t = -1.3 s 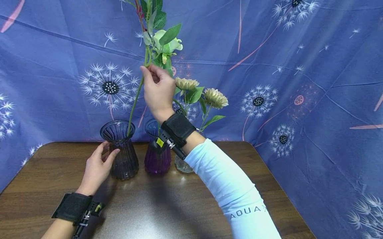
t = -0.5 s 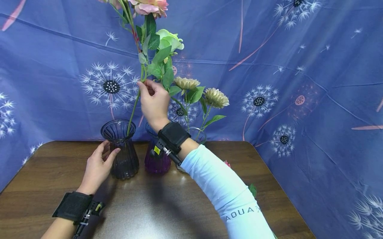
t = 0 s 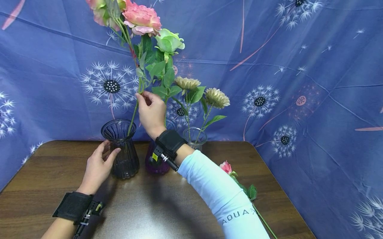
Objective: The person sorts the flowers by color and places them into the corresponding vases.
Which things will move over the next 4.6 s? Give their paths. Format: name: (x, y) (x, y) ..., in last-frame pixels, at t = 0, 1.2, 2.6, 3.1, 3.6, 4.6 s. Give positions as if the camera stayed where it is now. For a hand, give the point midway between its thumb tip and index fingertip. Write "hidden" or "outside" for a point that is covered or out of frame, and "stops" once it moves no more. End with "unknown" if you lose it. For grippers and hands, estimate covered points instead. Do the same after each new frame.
pink multi-bloom flower stem with bud: (139, 70) (129, 89) (128, 92) stops
right hand: (138, 93) (132, 116) (133, 121) (142, 123) (162, 124) (201, 133)

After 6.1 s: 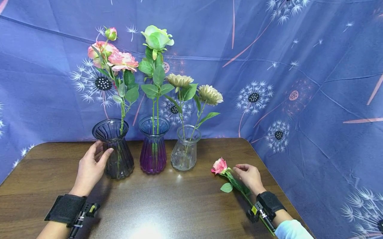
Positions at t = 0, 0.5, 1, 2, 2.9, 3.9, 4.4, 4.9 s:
single pink rose: (238, 186) (238, 186) (238, 186) (238, 186) (243, 190) (243, 189) (243, 188) (245, 177)
right hand: (240, 169) (243, 177) (244, 180) (260, 187) (252, 200) (253, 201) (252, 199) (255, 189)

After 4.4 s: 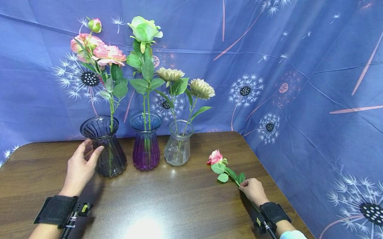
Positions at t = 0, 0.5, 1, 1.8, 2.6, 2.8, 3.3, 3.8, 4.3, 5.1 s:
single pink rose: (236, 181) (237, 169) (234, 149) (215, 128) (197, 106) (192, 101) (170, 90) (152, 83) (139, 77) (113, 65)
right hand: (245, 191) (248, 181) (242, 163) (221, 143) (200, 123) (194, 118) (174, 108) (155, 103) (143, 97) (117, 86)

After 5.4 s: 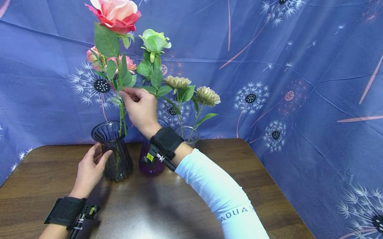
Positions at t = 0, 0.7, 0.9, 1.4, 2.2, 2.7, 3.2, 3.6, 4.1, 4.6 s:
single pink rose: (120, 72) (115, 80) (114, 83) (116, 96) (114, 122) (113, 122) (114, 126) (115, 128) (110, 133) (111, 134)
right hand: (122, 90) (115, 97) (115, 99) (115, 109) (113, 126) (115, 127) (117, 134) (117, 136) (119, 137) (120, 138)

